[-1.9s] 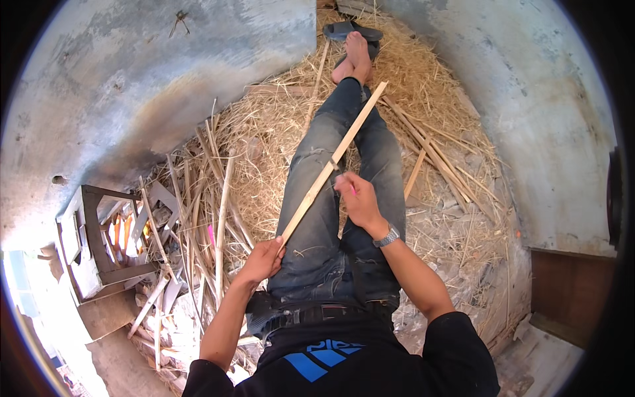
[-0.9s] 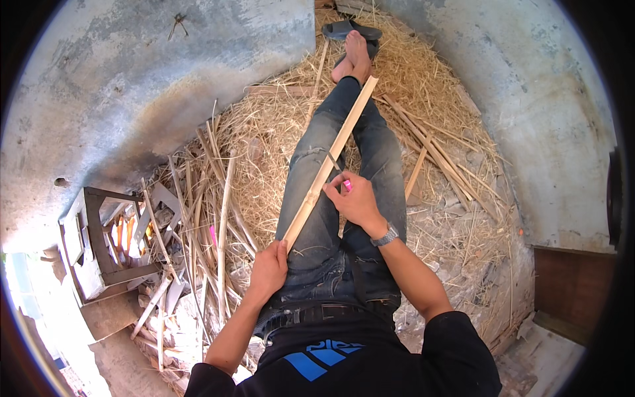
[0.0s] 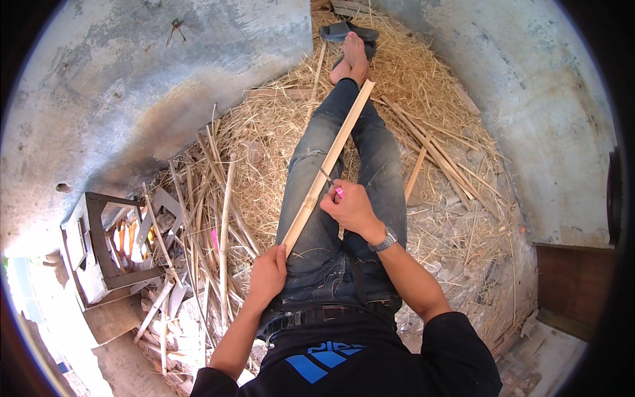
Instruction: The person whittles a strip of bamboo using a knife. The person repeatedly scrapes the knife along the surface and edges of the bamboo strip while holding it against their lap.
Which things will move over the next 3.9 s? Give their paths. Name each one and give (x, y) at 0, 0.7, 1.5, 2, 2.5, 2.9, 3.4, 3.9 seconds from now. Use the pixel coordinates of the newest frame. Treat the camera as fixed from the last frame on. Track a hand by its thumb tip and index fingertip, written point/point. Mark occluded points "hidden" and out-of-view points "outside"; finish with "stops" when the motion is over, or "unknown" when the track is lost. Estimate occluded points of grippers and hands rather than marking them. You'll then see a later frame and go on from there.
split bamboo strip: (329, 165) (305, 185) (324, 162) (328, 152) stops
knife with pink handle: (333, 186) (357, 133) (331, 169) (324, 196) (330, 183) (324, 203) (358, 170) (325, 186)
left hand: (283, 246)/(281, 258) (243, 272)/(242, 283) (269, 242)/(267, 257) (278, 228)/(277, 247) (279, 233)/(276, 244) stops
right hand: (325, 197)/(333, 201) (361, 133)/(363, 145) (331, 170)/(335, 180) (325, 188)/(336, 209) (318, 190)/(326, 191) (322, 208)/(326, 206) (363, 174)/(360, 175) (327, 186)/(334, 193)

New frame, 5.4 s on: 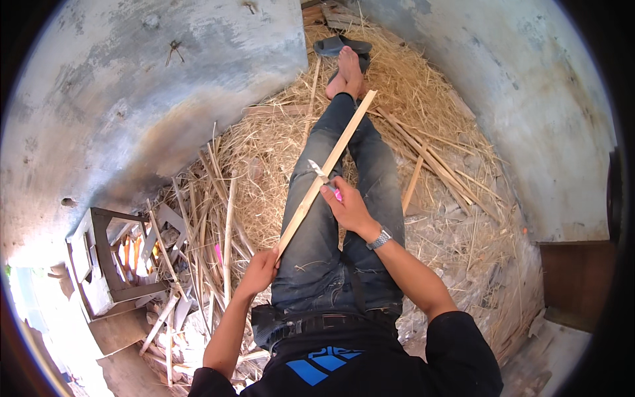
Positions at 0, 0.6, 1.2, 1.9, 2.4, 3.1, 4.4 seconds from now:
split bamboo strip: (326, 171) (306, 194) (317, 176) (316, 168) (314, 171) (317, 163) (319, 154)
knife with pink handle: (328, 183) (350, 146) (328, 177) (343, 176) (339, 174) (350, 162) (338, 163)
left hand: (276, 248)/(276, 269) (250, 278)/(250, 289) (270, 255)/(269, 267) (267, 252)/(263, 259) (267, 255)/(264, 261) (272, 245)/(268, 254) (278, 233)/(277, 246)
right hand: (326, 186)/(331, 196) (351, 145)/(353, 156) (331, 177)/(337, 192) (346, 173)/(354, 190) (339, 169)/(350, 188) (350, 158)/(358, 177) (340, 160)/(350, 178)

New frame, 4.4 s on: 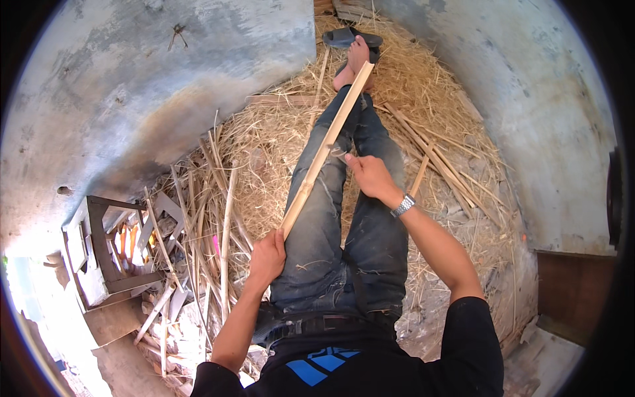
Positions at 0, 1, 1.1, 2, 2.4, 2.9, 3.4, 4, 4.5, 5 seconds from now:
knife with pink handle: (344, 158) (338, 177) (329, 183) (343, 162) (339, 171) (337, 187) (344, 166) (330, 201) (348, 159) (326, 175)
left hand: (279, 228)/(278, 241) (283, 223)/(280, 236) (282, 223)/(280, 236) (274, 242)/(270, 251) (274, 239)/(271, 248) (276, 238)/(274, 247) stops
right hand: (347, 155)/(356, 174) (338, 177)/(350, 194) (333, 185)/(346, 199) (350, 165)/(350, 168) (344, 179)/(337, 163) (340, 193)/(332, 177) (347, 172)/(342, 155) (331, 204)/(323, 189) (347, 163)/(345, 147) (313, 182)/(326, 184)

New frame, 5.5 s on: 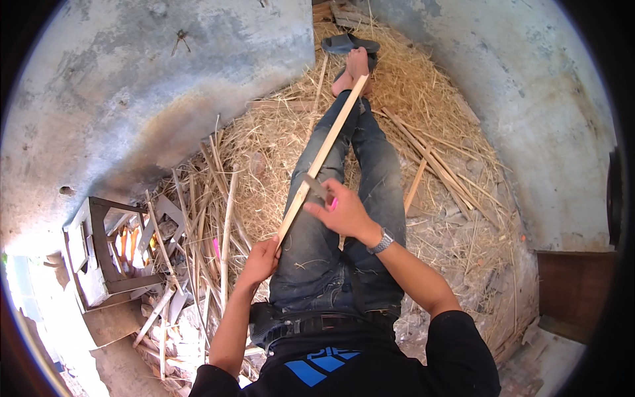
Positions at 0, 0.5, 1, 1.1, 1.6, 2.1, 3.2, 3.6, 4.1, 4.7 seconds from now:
split bamboo strip: (321, 158) (324, 171) (327, 172) (328, 170) (324, 172) (327, 169) (329, 168) (329, 171) (329, 168) (333, 173)
knife with pink handle: (324, 195) (334, 161) (317, 200) (320, 196) (333, 161) (319, 198) (348, 161) (330, 184) (353, 158) (327, 202)
left hand: (276, 237)/(277, 257) (277, 244)/(274, 265) (279, 244)/(276, 265) (279, 244)/(276, 264) (279, 249)/(274, 262) (279, 245)/(275, 263) (281, 244)/(279, 265) (282, 246)/(282, 268) (281, 247)/(282, 269) (285, 249)/(287, 268)
right hand: (313, 199)/(323, 203) (336, 163)/(344, 174) (316, 200)/(327, 211) (320, 193)/(332, 211) (335, 161)/(344, 171) (321, 197)/(330, 212) (348, 164)/(353, 183) (333, 185)/(342, 195) (354, 158)/(358, 175) (327, 200)/(341, 212)

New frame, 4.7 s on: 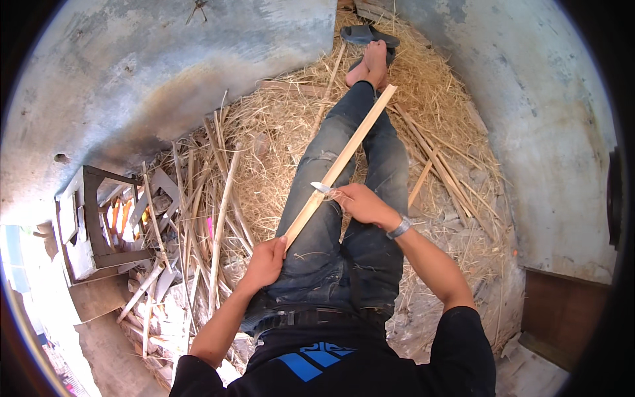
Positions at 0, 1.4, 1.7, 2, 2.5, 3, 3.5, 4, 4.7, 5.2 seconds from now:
split bamboo strip: (339, 164) (338, 160) (337, 161) (339, 162) (343, 164) (343, 164) (360, 166) (336, 160) stops
knife with pink handle: (330, 193) (358, 161) (350, 171) (339, 200) (348, 179) (333, 194) (341, 201) (370, 157) (329, 196) (350, 191)
right hand: (332, 190)/(344, 205) (361, 164)/(366, 178) (354, 171)/(360, 183) (340, 200)/(350, 212) (329, 188)/(346, 193) (325, 199)/(341, 204) (338, 206)/(343, 207) (366, 169)/(363, 170) (329, 197)/(335, 203) (350, 191)/(350, 197)

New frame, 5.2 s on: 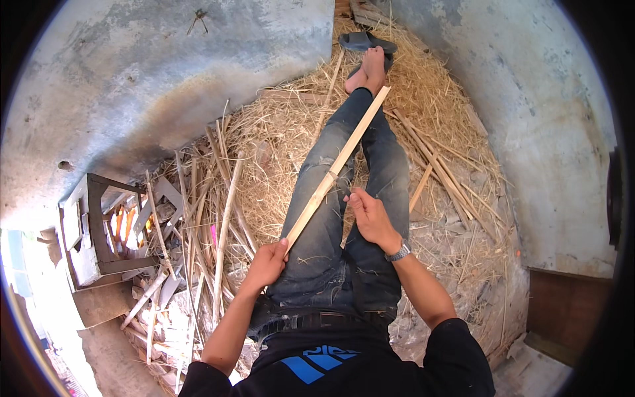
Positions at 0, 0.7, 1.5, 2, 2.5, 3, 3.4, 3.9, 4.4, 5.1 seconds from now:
split bamboo strip: (336, 167) (336, 167) (339, 161) (346, 158) (346, 164) (348, 166) (347, 165) (344, 161) (350, 160) (355, 168)
knife with pink handle: (350, 197) (331, 199) (330, 200) (342, 186) (333, 197) (333, 198) (332, 196) (332, 196) (363, 182) (352, 190)
right hand: (351, 196)/(350, 202) (336, 203)/(344, 219) (331, 203)/(343, 212) (348, 182)/(351, 211) (333, 202)/(344, 219) (336, 201)/(342, 215) (336, 200)/(342, 216) (333, 198)/(346, 206) (359, 189)/(355, 206) (338, 197)/(346, 204)

